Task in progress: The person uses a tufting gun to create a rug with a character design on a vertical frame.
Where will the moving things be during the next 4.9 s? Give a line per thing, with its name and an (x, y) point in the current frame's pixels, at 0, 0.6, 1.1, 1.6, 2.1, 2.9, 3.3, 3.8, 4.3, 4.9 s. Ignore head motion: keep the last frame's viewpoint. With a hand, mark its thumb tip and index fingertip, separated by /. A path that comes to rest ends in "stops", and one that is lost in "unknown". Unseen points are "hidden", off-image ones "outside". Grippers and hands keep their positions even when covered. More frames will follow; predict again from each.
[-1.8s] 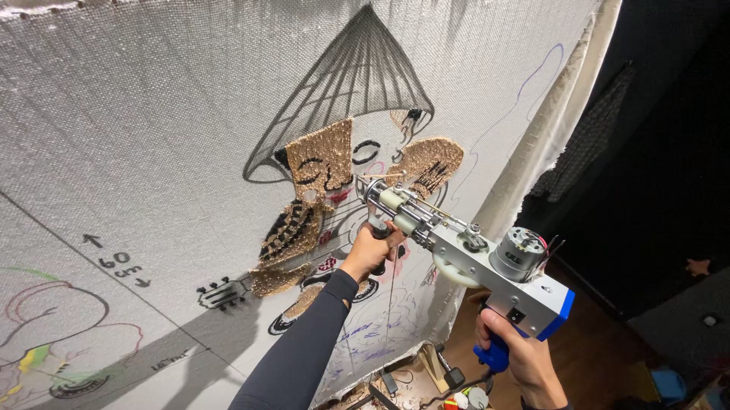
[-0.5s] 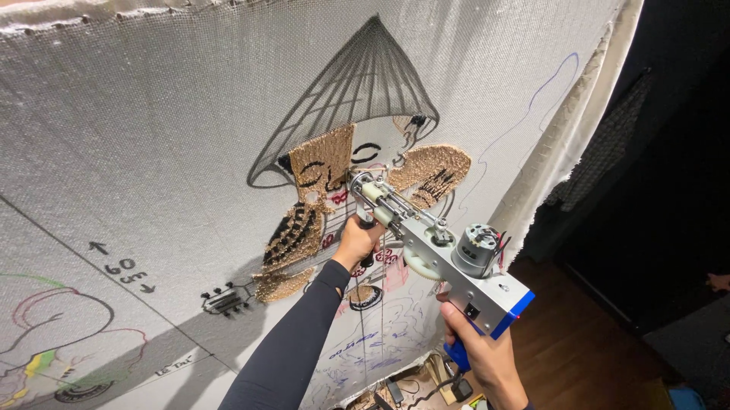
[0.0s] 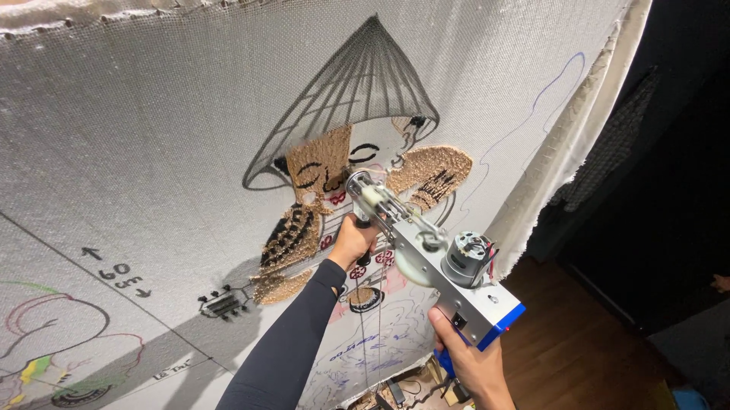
silver and blue tufting gun: (433, 262) (436, 259) (458, 271) (489, 285) (477, 281) (487, 306) (479, 308) (476, 300) (475, 301) (474, 306)
left hand: (385, 222)/(382, 227) (387, 215)/(380, 220) (397, 229)/(386, 236) (421, 244)/(418, 246) (414, 247)/(414, 241) (423, 267)/(417, 259) (416, 271)/(411, 260) (413, 262)/(409, 260) (413, 265)/(408, 262) (407, 270)/(404, 270)
right hand: (433, 313)/(436, 320) (434, 311)/(436, 321) (462, 326)/(460, 316) (499, 345)/(494, 324) (487, 337)/(481, 318) (500, 359)/(493, 339) (491, 364)/(489, 342) (489, 357)/(487, 339) (487, 358)/(482, 337) (489, 365)/(481, 342)

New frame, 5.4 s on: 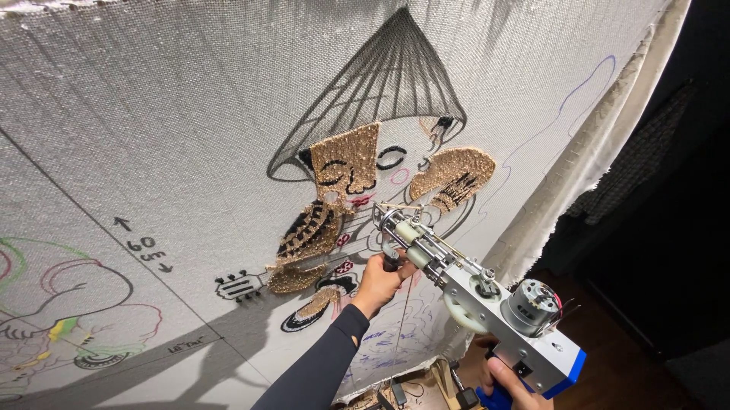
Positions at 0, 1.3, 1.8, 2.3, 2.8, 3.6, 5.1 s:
silver and blue tufting gun: (481, 304) (501, 280) (487, 277) (487, 276) (484, 273) (446, 251) (457, 243)
left hand: (417, 265)/(414, 263) (421, 243)/(418, 238) (417, 244)/(412, 242) (415, 240)/(412, 241) (415, 239)/(411, 239) (398, 220)/(391, 220) (401, 205)/(399, 203)
right hand: (490, 362)/(485, 339) (513, 347)/(496, 324) (498, 344)/(492, 321) (498, 341)/(490, 319) (495, 336)/(497, 311) (443, 310)/(445, 303) (448, 300)/(452, 300)

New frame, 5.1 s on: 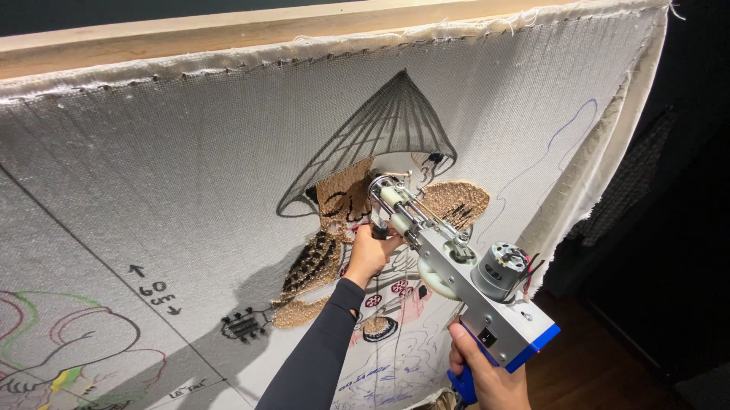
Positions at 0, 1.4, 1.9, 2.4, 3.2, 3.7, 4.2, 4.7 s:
silver and blue tufting gun: (460, 271) (488, 269) (529, 287) (493, 287) (484, 288) (454, 276) (446, 278) (451, 272)
left hand: (405, 236)/(402, 234) (416, 230)/(410, 227) (449, 246)/(440, 244) (429, 258)/(419, 255) (426, 265)/(420, 263) (405, 247)/(397, 253) (399, 247)/(392, 251) (399, 240)/(397, 242)
right hand: (454, 327)/(458, 327) (488, 331)/(483, 322) (542, 351)/(530, 327) (503, 345)/(495, 333) (496, 346)/(487, 336) (457, 334)/(456, 330) (446, 334)/(450, 334) (450, 332)/(448, 328)

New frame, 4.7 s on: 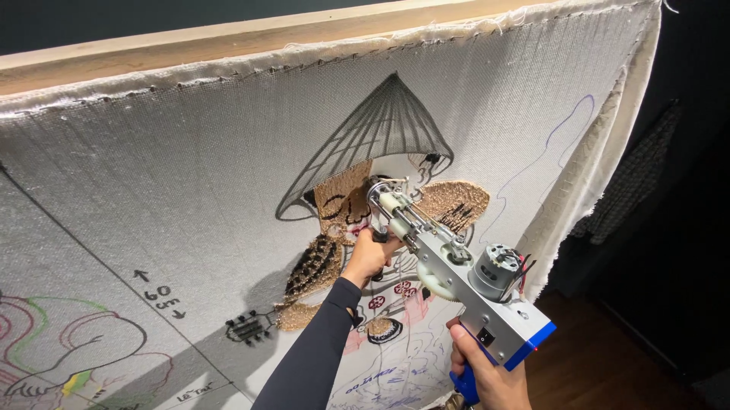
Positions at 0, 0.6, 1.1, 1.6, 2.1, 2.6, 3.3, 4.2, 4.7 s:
silver and blue tufting gun: (456, 271) (460, 267) (471, 259) (486, 261) (529, 279) (546, 280) (529, 289) (505, 290) (494, 282)
left hand: (404, 240)/(401, 242) (407, 234)/(403, 235) (411, 224)/(409, 223) (420, 225)/(406, 226) (448, 240)/(443, 242) (372, 195)/(387, 201) (404, 238)/(405, 233) (438, 262)/(434, 254) (430, 254)/(428, 253)
right hand: (456, 331)/(454, 327) (458, 326)/(462, 327) (467, 318)/(468, 320) (483, 324)/(475, 315) (546, 345)/(528, 322) (561, 346)/(540, 326) (543, 350)/(525, 329) (521, 350)/(516, 330) (508, 339)/(497, 325)

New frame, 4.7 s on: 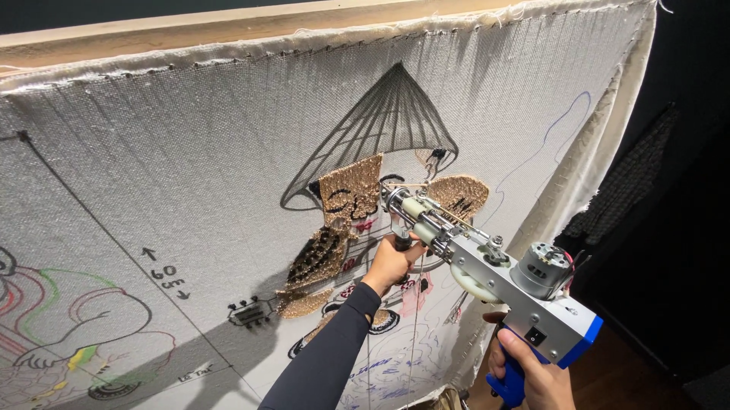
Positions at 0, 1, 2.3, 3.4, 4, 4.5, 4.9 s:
silver and blue tufting gun: (489, 276) (445, 266) (469, 248) (506, 288) (497, 284) (471, 272) (474, 270)
left hand: (426, 248)/(425, 246) (399, 226)/(395, 225) (409, 207)/(405, 210) (437, 256)/(430, 258) (435, 258)/(427, 261) (412, 239)/(405, 243) (414, 233)/(407, 235)
right hand: (503, 331)/(492, 317) (441, 322)/(443, 324) (465, 307)/(462, 308) (517, 352)/(505, 334) (509, 348)/(496, 336) (470, 332)/(464, 321) (472, 327)/(470, 325)

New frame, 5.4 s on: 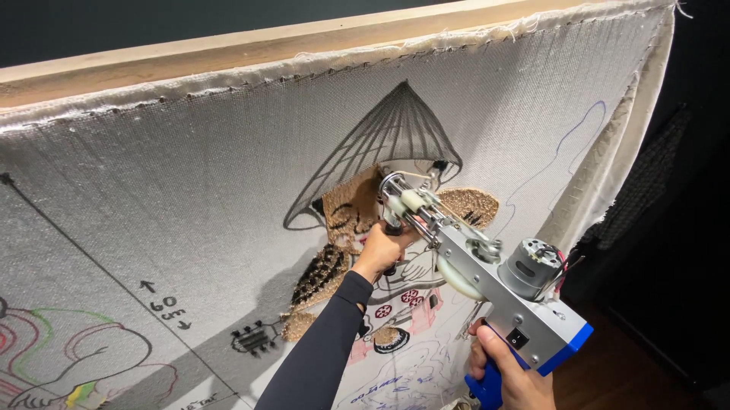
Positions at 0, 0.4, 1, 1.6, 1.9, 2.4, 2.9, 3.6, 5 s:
silver and blue tufting gun: (482, 269) (489, 261) (533, 286) (547, 287) (543, 289) (543, 287) (532, 294) (515, 290) (474, 276)
left hand: (421, 233)/(413, 236) (421, 224)/(416, 223) (448, 244)/(447, 244) (380, 197)/(397, 197) (385, 203)/(396, 202) (380, 200)/(390, 201) (417, 264)/(417, 233) (441, 264)/(437, 267) (412, 240)/(409, 239)
right hand: (481, 329)/(478, 328) (488, 321)/(480, 322) (554, 356)/(524, 336) (568, 356)/(537, 337) (564, 356)/(533, 335) (563, 354)/(534, 338) (553, 360)/(528, 340) (536, 351)/(518, 338) (474, 334)/(471, 332)

